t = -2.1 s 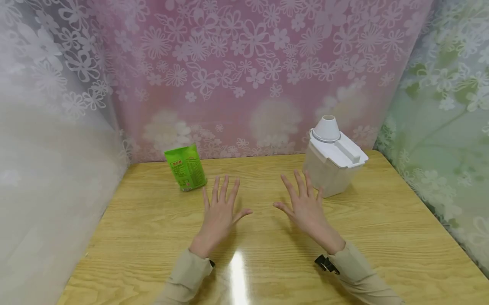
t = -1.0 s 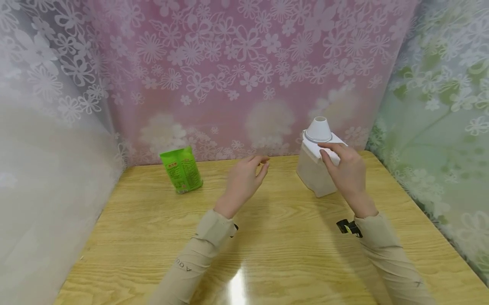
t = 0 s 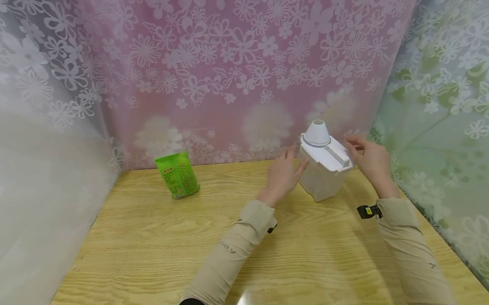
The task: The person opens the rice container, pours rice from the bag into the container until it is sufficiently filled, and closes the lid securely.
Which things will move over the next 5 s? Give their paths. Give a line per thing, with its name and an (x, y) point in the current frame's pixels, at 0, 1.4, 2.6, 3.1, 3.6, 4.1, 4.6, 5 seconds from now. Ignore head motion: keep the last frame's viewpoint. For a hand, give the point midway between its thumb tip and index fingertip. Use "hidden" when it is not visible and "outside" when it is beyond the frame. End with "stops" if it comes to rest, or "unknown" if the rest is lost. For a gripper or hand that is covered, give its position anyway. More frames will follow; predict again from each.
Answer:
white plastic rice container: (324, 166) (322, 165) (319, 167) (317, 169) (317, 170) stops
right hand: (349, 141) (343, 146) (340, 149) (338, 150) (338, 151) stops

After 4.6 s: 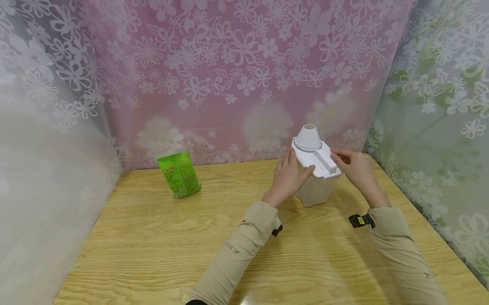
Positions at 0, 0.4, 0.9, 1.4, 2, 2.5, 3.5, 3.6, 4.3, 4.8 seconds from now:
white plastic rice container: (316, 170) (315, 171) (314, 172) (313, 173) (312, 175) (310, 175) (307, 178) (306, 178) (302, 179) (299, 179)
right hand: (335, 152) (336, 153) (335, 155) (335, 157) (333, 159) (332, 160) (329, 162) (330, 163) (325, 165) (320, 166)

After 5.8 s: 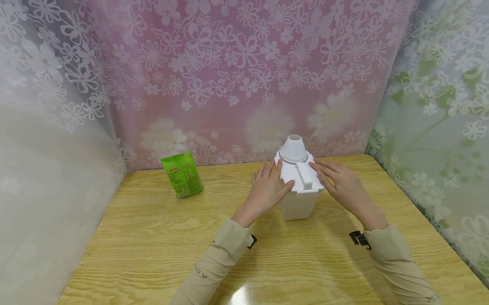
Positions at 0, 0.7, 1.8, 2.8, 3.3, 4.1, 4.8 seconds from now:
white plastic rice container: (298, 181) (292, 182) (287, 184) (279, 186) (275, 186) (271, 189) (268, 190)
right hand: (318, 169) (313, 172) (307, 173) (300, 174) (296, 175) (291, 177) (288, 178)

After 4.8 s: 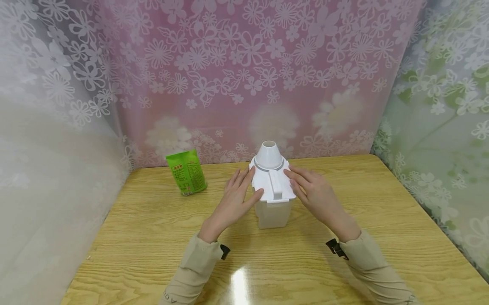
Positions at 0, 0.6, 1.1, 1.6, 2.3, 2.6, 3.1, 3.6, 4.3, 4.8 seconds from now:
white plastic rice container: (272, 189) (269, 190) (266, 191) (263, 193) (260, 194) stops
right hand: (292, 177) (288, 178) (286, 180) (282, 181) (280, 183) (280, 184) (280, 186) (278, 183) (260, 194) (259, 195)

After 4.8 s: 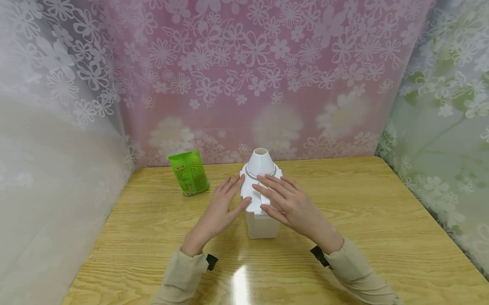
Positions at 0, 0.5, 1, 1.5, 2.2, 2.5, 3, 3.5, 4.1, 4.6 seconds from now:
left hand: (253, 186) (241, 184) (245, 183) (248, 184) (249, 186) (249, 186) (249, 187) (249, 185) (244, 182) (247, 176)

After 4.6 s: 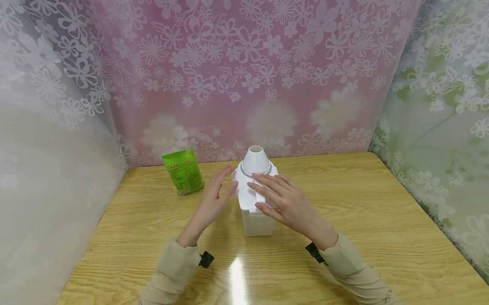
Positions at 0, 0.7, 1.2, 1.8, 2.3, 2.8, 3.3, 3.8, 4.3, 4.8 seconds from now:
left hand: (241, 175) (253, 187) stops

